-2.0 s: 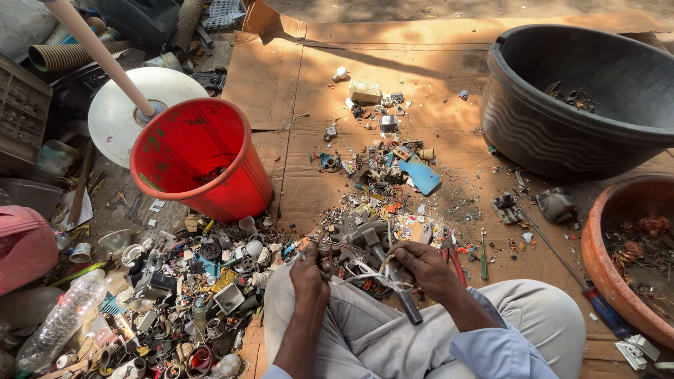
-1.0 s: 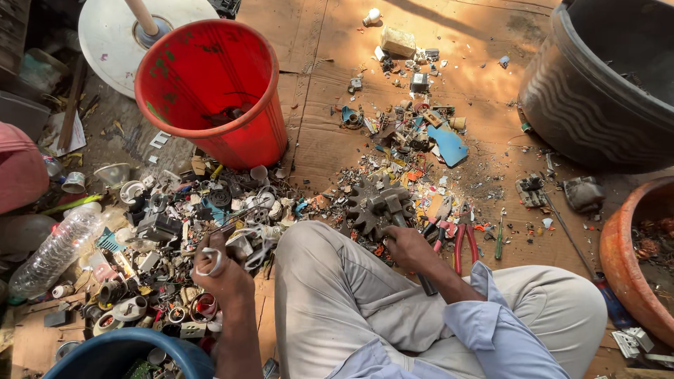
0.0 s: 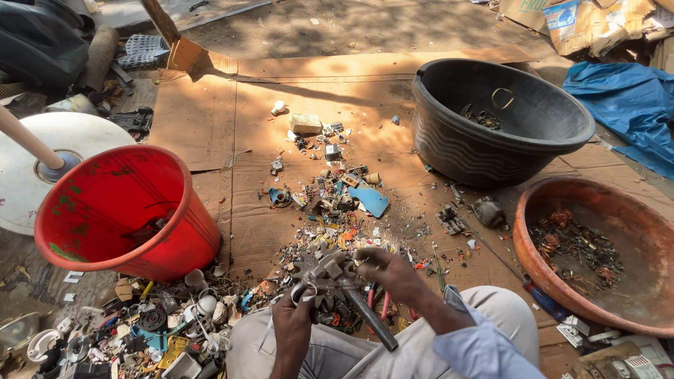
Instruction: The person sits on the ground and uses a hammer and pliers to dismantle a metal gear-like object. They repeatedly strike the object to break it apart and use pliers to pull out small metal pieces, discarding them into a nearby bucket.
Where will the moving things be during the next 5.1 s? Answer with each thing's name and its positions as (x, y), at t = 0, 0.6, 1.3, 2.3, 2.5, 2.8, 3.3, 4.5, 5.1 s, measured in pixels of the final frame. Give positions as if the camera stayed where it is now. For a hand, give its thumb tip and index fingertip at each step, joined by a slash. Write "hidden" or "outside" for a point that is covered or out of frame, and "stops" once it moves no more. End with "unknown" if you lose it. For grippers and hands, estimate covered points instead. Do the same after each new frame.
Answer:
metal hammer with dark handle: (358, 300) (358, 300) (358, 300) (358, 300) (358, 300) (358, 300) (360, 300) (365, 264) (366, 265)
thin dark wire strand: (311, 276) (363, 281) (342, 296) (355, 257) (327, 244) (350, 261) (322, 282) (333, 284) (333, 287)
left hand: (311, 290)/(317, 290) outside (330, 293)/(337, 297) (274, 278)/(277, 281) (225, 275)/(222, 274) (330, 270)/(331, 262) (313, 279)/(312, 273) (335, 285)/(334, 279) (320, 278)/(323, 276)
right hand: (363, 273)/(360, 258) (372, 276)/(359, 266) (354, 295)/(350, 284) (429, 244)/(423, 240) (433, 226)/(428, 221) (369, 267)/(367, 261) (351, 298)/(344, 280) (354, 286)/(355, 264) (354, 299)/(362, 289)

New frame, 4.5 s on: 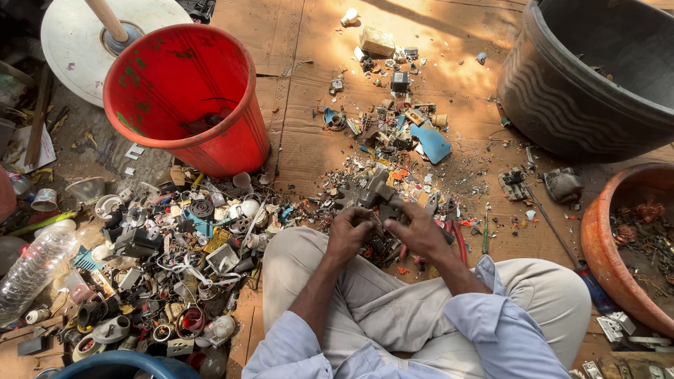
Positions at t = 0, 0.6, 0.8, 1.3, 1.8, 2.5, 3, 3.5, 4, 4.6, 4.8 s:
thin dark wire strand: (369, 221) (368, 224) (371, 226) (376, 227) (390, 227) (384, 221) (380, 227) (381, 218) stops
left hand: (370, 222)/(370, 216) (357, 212)/(360, 211) (363, 216)/(366, 213) (357, 210)/(359, 208) (381, 235)/(384, 231) (372, 218)/(370, 219) (376, 239)/(378, 246) (363, 214)/(370, 212) (372, 232)/(382, 218) stops
right hand: (391, 227)/(396, 206) (387, 240)/(396, 232) (390, 239)/(397, 232) (397, 238)/(394, 231) (401, 224)/(396, 222) (393, 223)/(397, 221) (384, 231)/(385, 221) (404, 222)/(393, 223) (391, 228)/(386, 222) stops

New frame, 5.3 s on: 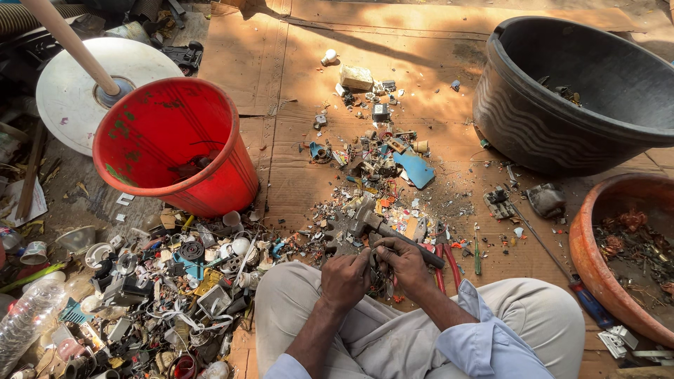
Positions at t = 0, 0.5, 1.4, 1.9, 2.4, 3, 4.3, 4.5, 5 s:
thin dark wire strand: (372, 248) (371, 249) (436, 235) (373, 250) (359, 263) (354, 270) (349, 269) (341, 268) (312, 234)
left hand: (367, 262)/(369, 247) (369, 263)/(369, 249) (368, 251)/(374, 244) (362, 257)/(366, 251) (335, 245)/(343, 244) (317, 248)/(334, 261) (349, 259)/(349, 252) (342, 265)/(342, 252) (316, 232)/(314, 232)
right hand: (380, 249)/(375, 246) (381, 248)/(375, 247) (485, 205)/(474, 199) (384, 247)/(383, 244) (379, 283)/(379, 277) (370, 285)/(368, 281) (379, 281)/(373, 273) (386, 264)/(379, 252) (388, 249)/(397, 238)

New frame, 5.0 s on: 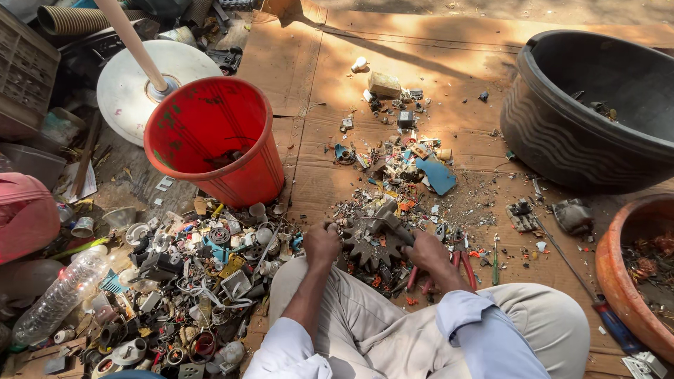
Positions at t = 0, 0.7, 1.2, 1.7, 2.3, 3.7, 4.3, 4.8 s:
metal hammer with dark handle: (411, 241) (446, 230) (421, 240) (401, 249) stops
thin dark wire strand: (331, 225) (341, 224) (350, 234) (354, 234) (357, 232) (358, 225) stops
left hand: (334, 223)/(333, 224) (339, 223)/(338, 224) (346, 231)/(345, 235) (358, 248)/(353, 250) (353, 251)/(350, 248) (355, 243)/(352, 243) stops
right hand: (403, 246)/(413, 238) (438, 219)/(436, 233) (407, 232)/(414, 246) (386, 237)/(397, 252) (388, 237)/(401, 244) (386, 236)/(401, 242) (390, 239)/(407, 244) (388, 241)/(404, 246)

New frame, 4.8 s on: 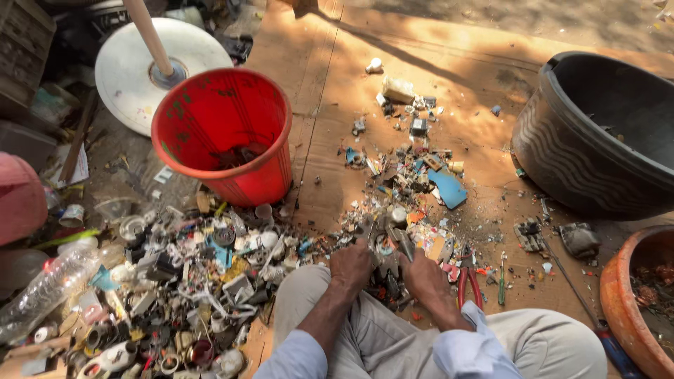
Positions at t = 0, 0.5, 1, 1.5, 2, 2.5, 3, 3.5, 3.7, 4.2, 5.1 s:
metal hammer with dark handle: (411, 256) (404, 260) (429, 262) (422, 268) stops
thin dark wire strand: (370, 234) (367, 236) (361, 243) (376, 257) (382, 248) (386, 246) (382, 249) (379, 251) (358, 253) (391, 255) (396, 257)
left hand: (361, 250)/(361, 255) (362, 250)/(360, 254) (362, 250)/(358, 254) (380, 257)/(375, 265) (365, 236)/(373, 240) (372, 246)/(377, 239) (375, 244)/(377, 242) (366, 240)/(368, 236) (331, 223)/(332, 225) (385, 245)/(383, 243) (391, 249)/(395, 262)
right hand: (402, 252)/(416, 257) (397, 252)/(411, 255) (418, 251)/(424, 258) (419, 239)/(418, 231) (404, 252)/(399, 243) (400, 254)/(395, 247) (395, 256)/(391, 261) (394, 264)/(391, 269) (406, 287)/(401, 291) (406, 258)/(408, 251) (399, 262)/(392, 262)

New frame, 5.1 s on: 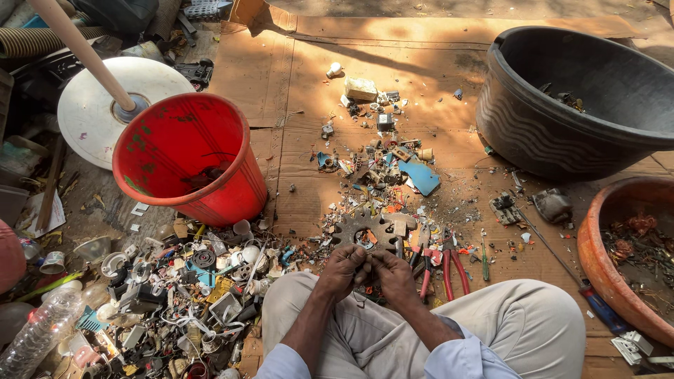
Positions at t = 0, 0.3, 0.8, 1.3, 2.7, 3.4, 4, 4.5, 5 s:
thin dark wire strand: (368, 255) (370, 252) (374, 240) (377, 247) (366, 255) (381, 262) stops
left hand: (360, 247)/(366, 260) (365, 249)/(365, 263) (361, 240)/(369, 248) (371, 252)/(379, 247) (342, 235)/(356, 229) (379, 265)/(374, 262) (366, 254)/(367, 259) (378, 263)/(372, 261) (377, 267)/(373, 266)
right hand: (372, 259)/(365, 260) (390, 259)/(378, 252) (397, 236)/(391, 233) (383, 255)/(377, 249) (376, 269)/(370, 271) (387, 261)/(391, 260) (390, 265)/(386, 270) (392, 264)/(390, 255) (385, 268)/(378, 254)

